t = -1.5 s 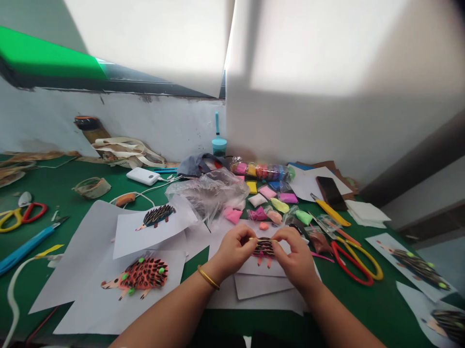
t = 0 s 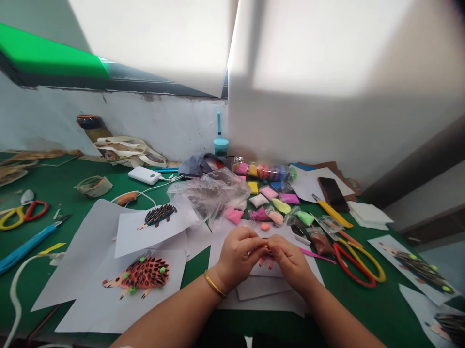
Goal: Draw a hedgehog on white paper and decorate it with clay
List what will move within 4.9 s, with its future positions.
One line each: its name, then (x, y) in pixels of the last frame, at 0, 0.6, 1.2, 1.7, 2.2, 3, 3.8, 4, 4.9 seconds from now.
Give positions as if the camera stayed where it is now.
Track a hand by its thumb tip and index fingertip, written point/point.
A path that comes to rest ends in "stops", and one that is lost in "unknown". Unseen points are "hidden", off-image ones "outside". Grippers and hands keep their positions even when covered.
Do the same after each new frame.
tiny yellow clay ball: hidden (253, 235) (251, 232) hidden hidden (262, 246) (268, 247) stops
left hand: (267, 249)/(269, 244) (257, 236)/(252, 240) (255, 233)/(250, 236) (256, 234)/(257, 233) (252, 233)/(253, 244) (271, 250)/(261, 251) (266, 245)/(266, 256) (267, 246)/(264, 252) (249, 232)/(249, 238)
right hand: (273, 245)/(269, 265) (287, 233)/(276, 237) (290, 231)/(279, 234) (287, 232)/(278, 234) (285, 233)/(277, 235) (268, 248)/(265, 240) (270, 247)/(269, 249) (270, 246)/(269, 249) (268, 246)/(272, 248)

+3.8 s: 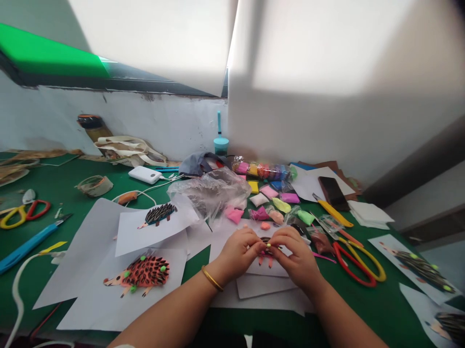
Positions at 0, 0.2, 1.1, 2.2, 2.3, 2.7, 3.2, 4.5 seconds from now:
left hand: (266, 244)/(266, 255) (267, 245)/(264, 251) (249, 231)/(249, 238) (259, 273)/(258, 231) (259, 273)/(258, 231) (260, 274)/(259, 231) (236, 232)/(239, 231) (240, 225)/(239, 227)
right hand: (270, 246)/(269, 248) (270, 245)/(269, 248) (268, 245)/(272, 247) (271, 247)/(270, 247) (271, 246)/(270, 248) (275, 240)/(271, 242) (294, 258)/(287, 249) (293, 255)/(286, 241)

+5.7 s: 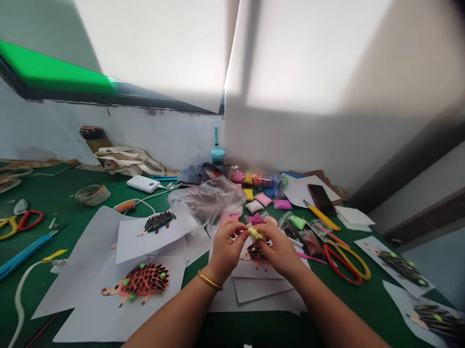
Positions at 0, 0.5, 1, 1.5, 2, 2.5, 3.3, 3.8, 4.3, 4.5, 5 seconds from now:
white card with black and magenta clay hedgehog: (255, 256) (255, 256) (255, 256) (255, 256) (255, 256) (255, 256) (259, 254) (266, 264) (271, 273) (282, 281) (363, 304)
yellow-green clay packet: (255, 233) (257, 236) (260, 234) (258, 236) (275, 207) stops
left hand: (249, 231)/(249, 231) (249, 233)/(255, 232) (255, 241)/(253, 227) (254, 241)/(259, 232) (242, 229)/(242, 218) (239, 233)/(243, 231) (236, 243)/(237, 242) (244, 246)/(245, 247) (249, 249)/(249, 250) (253, 254)/(255, 254) (255, 254)/(258, 255)
right hand: (258, 240)/(251, 233) (259, 241)/(252, 233) (259, 239)/(253, 232) (259, 238)/(250, 225) (276, 210)/(271, 204) (282, 229)/(278, 230) (289, 260)/(282, 245) (288, 249)/(279, 245) (289, 259)/(282, 260) (299, 267)/(293, 270) (377, 283)/(366, 284)

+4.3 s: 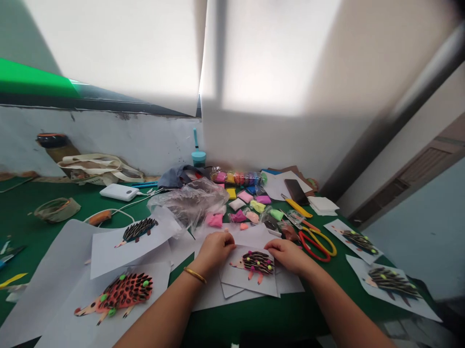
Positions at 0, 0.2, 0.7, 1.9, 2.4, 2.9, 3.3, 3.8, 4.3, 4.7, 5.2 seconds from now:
white card with black and magenta clay hedgehog: (253, 265) (263, 270) (331, 279) (328, 224) (334, 209) (330, 209) (333, 211) stops
brown clay packet: (288, 231) (288, 231) (288, 231) (288, 231) (288, 231) (288, 231) (287, 228) (287, 225) (275, 218) (252, 236) (252, 245)
blank white paper sheet: (232, 288) (232, 288) (232, 288) (232, 288) (232, 288) (232, 288) (271, 253) (266, 255) (256, 258) stops
left hand: (233, 246)/(234, 247) (237, 250)/(239, 250) (238, 250)/(242, 250) (239, 253)/(241, 251) (239, 252)/(241, 251) (240, 255)/(242, 250) (242, 267)/(247, 248) (239, 265)/(247, 250) (243, 248)/(246, 241) (244, 239)/(244, 245) (244, 242)/(245, 248)
right hand: (269, 250)/(264, 252) (279, 256)/(274, 260) (342, 260)/(334, 262) (340, 217)/(338, 217) (344, 205)/(346, 207) (343, 209)/(339, 203) (290, 227)/(286, 221) (284, 224)/(285, 219) (276, 223)/(272, 212) (256, 239)/(248, 233) (247, 252)/(244, 235)

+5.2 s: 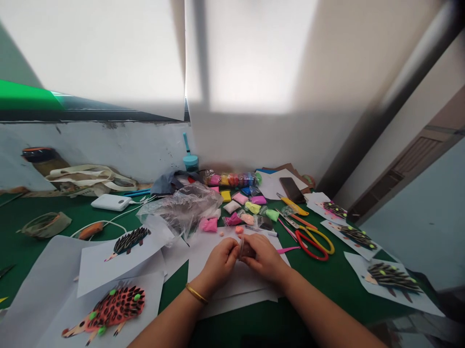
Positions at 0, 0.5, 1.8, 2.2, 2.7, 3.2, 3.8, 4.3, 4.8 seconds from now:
brown clay packet: (246, 250) (246, 253) (285, 228) stops
blank white paper sheet: (240, 276) (240, 276) (240, 276) (240, 276) (240, 276) (234, 268) (248, 256) (265, 270) (251, 254)
left hand: (238, 247)/(239, 253) (237, 248)/(236, 255) (236, 266)/(235, 246) (235, 264)/(234, 245) (224, 249)/(225, 239) (223, 252)/(217, 242) (221, 236)/(221, 238) (228, 231)/(227, 231) (225, 238)/(223, 231)
right hand: (242, 257)/(239, 240) (242, 258)/(246, 256) (245, 254)/(244, 252) (250, 241)/(251, 246) (250, 231)/(252, 231) (235, 228)/(230, 227) (266, 231)/(263, 231) (271, 220)/(267, 208) (251, 239)/(250, 237)

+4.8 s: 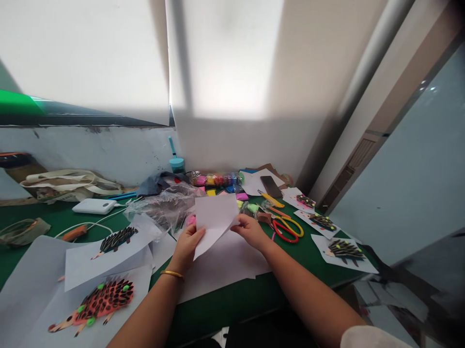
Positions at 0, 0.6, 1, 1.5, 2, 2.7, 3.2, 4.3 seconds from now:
blank white paper sheet: (216, 218) (215, 220) (216, 229) (219, 237) (221, 237) (215, 229) (218, 224) (220, 225)
right hand: (231, 228)/(231, 228) (235, 227)/(233, 226) (233, 229)/(237, 232) (236, 229)/(237, 218) (237, 226)/(237, 226) (232, 232)/(232, 227) (233, 230)/(232, 224) (235, 228)/(234, 223)

